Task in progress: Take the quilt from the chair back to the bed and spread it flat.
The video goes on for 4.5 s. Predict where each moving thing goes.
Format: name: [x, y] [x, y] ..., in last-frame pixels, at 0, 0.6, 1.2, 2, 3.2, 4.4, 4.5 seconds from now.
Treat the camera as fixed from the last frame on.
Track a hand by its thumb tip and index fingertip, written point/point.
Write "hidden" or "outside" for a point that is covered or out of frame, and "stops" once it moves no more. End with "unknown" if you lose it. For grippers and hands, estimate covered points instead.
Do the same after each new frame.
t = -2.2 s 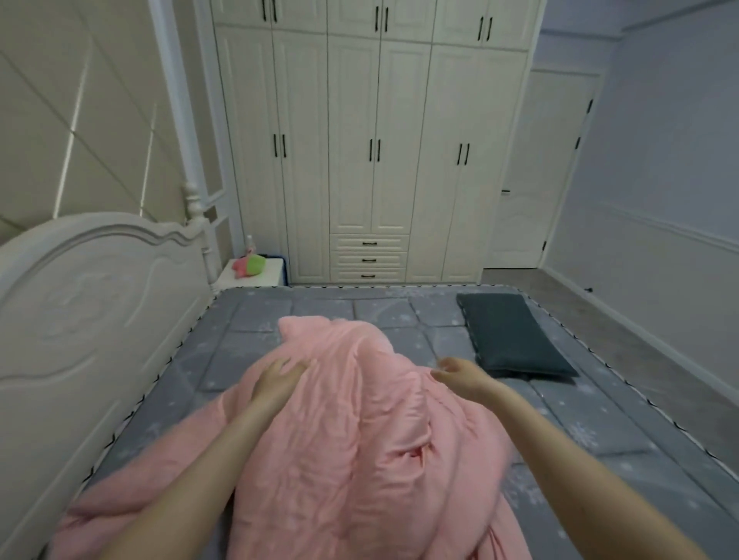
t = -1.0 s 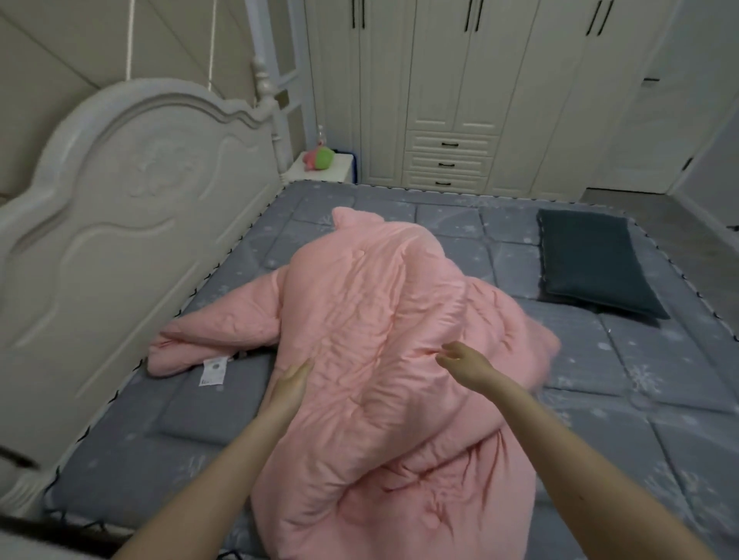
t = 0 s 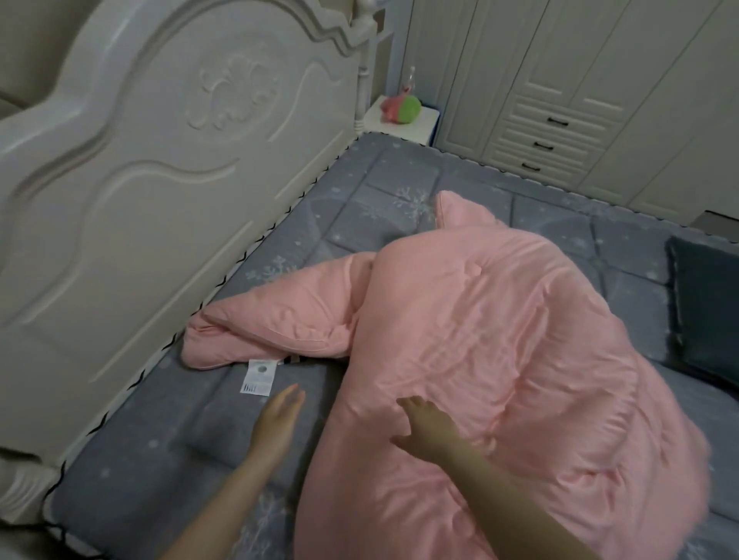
pink quilt: [491, 375] [438, 349] [487, 358] outside [510, 305] [523, 345] [561, 357]
left hand: [303, 392]/[298, 385] [255, 411]/[254, 408] [317, 415]/[318, 408] outside [378, 346]/[364, 308] [474, 461]/[475, 428] [529, 521]/[512, 474]
right hand: [389, 436]/[398, 395] [342, 442]/[323, 430] [434, 490]/[425, 472] outside [525, 392]/[509, 361] [502, 416]/[494, 403] [548, 443]/[542, 427]

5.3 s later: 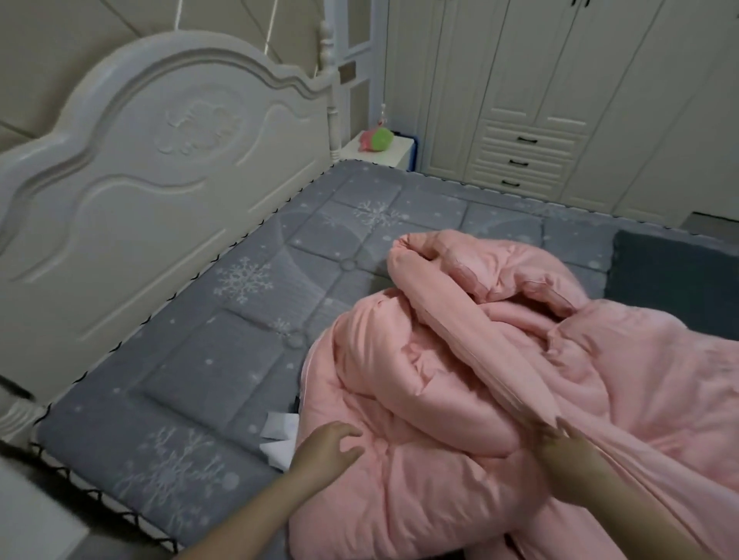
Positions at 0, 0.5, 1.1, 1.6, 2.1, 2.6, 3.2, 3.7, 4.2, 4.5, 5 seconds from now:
pink quilt: [508, 393] [457, 363] [449, 353] [452, 362] [441, 371] [471, 434] [490, 489] [467, 457] [443, 401] [460, 391] [487, 401]
left hand: [363, 449]/[363, 433] [308, 389]/[304, 386] [314, 372]/[297, 359] [302, 371]/[303, 374] [282, 311]/[282, 319] [248, 348]/[250, 355] [221, 397]/[221, 405] [223, 362]/[226, 368] [252, 367]/[248, 377] [342, 338]/[335, 333] [391, 352]/[359, 340]
right hand: [570, 497]/[553, 470] [434, 415]/[427, 389] [447, 379]/[479, 353] [446, 389]/[456, 368] [458, 412]/[482, 398] [525, 488]/[540, 470] [558, 550]/[569, 520] [529, 513]/[545, 503] [424, 433]/[453, 428] [477, 413]/[495, 404] [588, 464]/[598, 454]

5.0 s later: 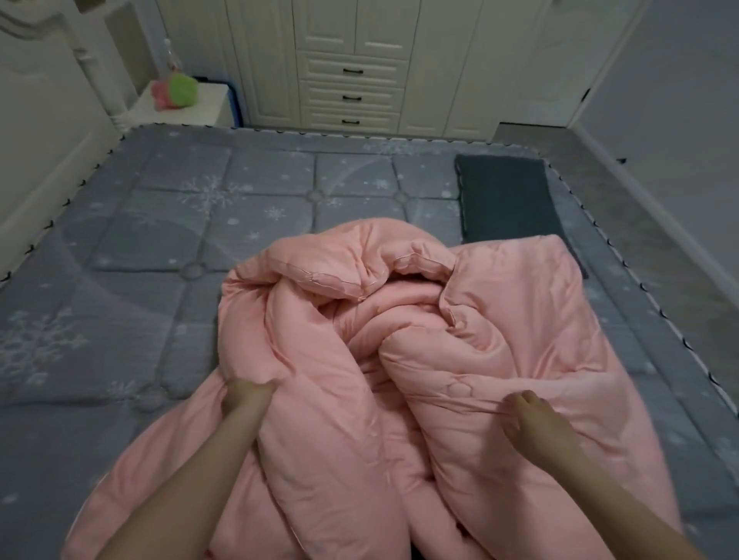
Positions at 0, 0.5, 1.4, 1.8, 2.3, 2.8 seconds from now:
pink quilt: [398, 393] [400, 361] [421, 444] [509, 550] [730, 547] outside
left hand: [278, 383]/[232, 382] [295, 390]/[298, 390] [363, 507]/[353, 531] outside outside outside
right hand: [503, 420]/[507, 403] [374, 305]/[385, 266] [484, 311]/[480, 300] outside outside outside

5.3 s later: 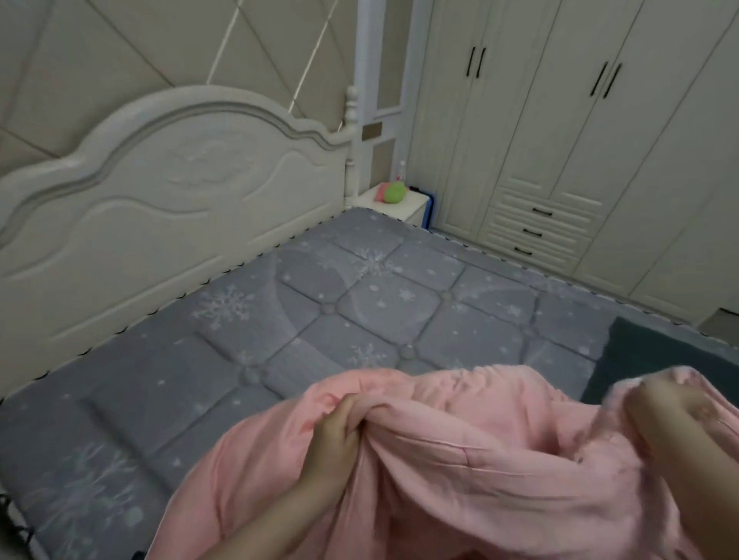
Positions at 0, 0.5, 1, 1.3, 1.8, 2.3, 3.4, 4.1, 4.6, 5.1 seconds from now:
pink quilt: [433, 468] [273, 343] [413, 426] [413, 426] [413, 426] [413, 426] [357, 406] [350, 422] [328, 506] [277, 554]
left hand: [354, 411]/[377, 386] [118, 187]/[101, 179] [92, 357]/[106, 359] outside outside [86, 553]/[99, 522] [192, 528]/[214, 476] [187, 483]/[190, 482] outside/[31, 460] outside/[64, 539]

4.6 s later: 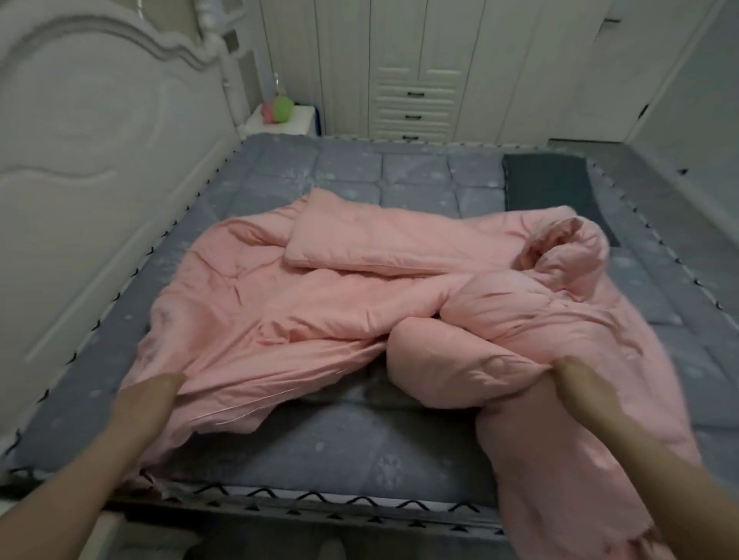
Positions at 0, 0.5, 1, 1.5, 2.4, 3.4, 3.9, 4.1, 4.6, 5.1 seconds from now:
pink quilt: [410, 306] [391, 353] [369, 339] [369, 339] [495, 367] [595, 310] [735, 261] [725, 285] [455, 332] [455, 332]
left hand: [178, 384]/[184, 371] [234, 428]/[245, 412] [306, 510]/[309, 466] [286, 465]/[303, 451] [547, 478]/[528, 425] [691, 284]/[686, 282] outside outside [667, 318]/[647, 312] [563, 524]/[536, 504]
right hand: [559, 376]/[553, 366] [525, 423]/[517, 412] [384, 456]/[410, 420] [431, 492]/[426, 469] [712, 531]/[715, 492] outside outside outside outside [652, 489]/[615, 438]

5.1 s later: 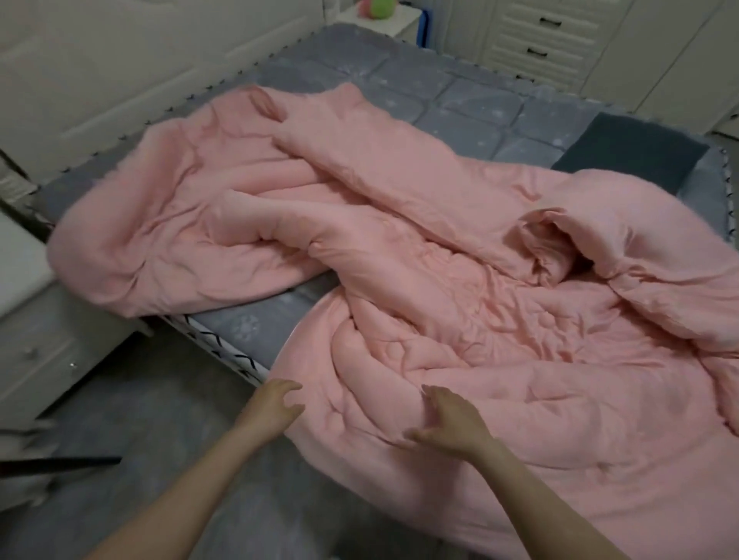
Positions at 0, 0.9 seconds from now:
pink quilt: [433, 283] [604, 333]
left hand: [303, 408]/[301, 387] [513, 527]/[495, 406]
right hand: [407, 432]/[425, 386] outside/[715, 473]

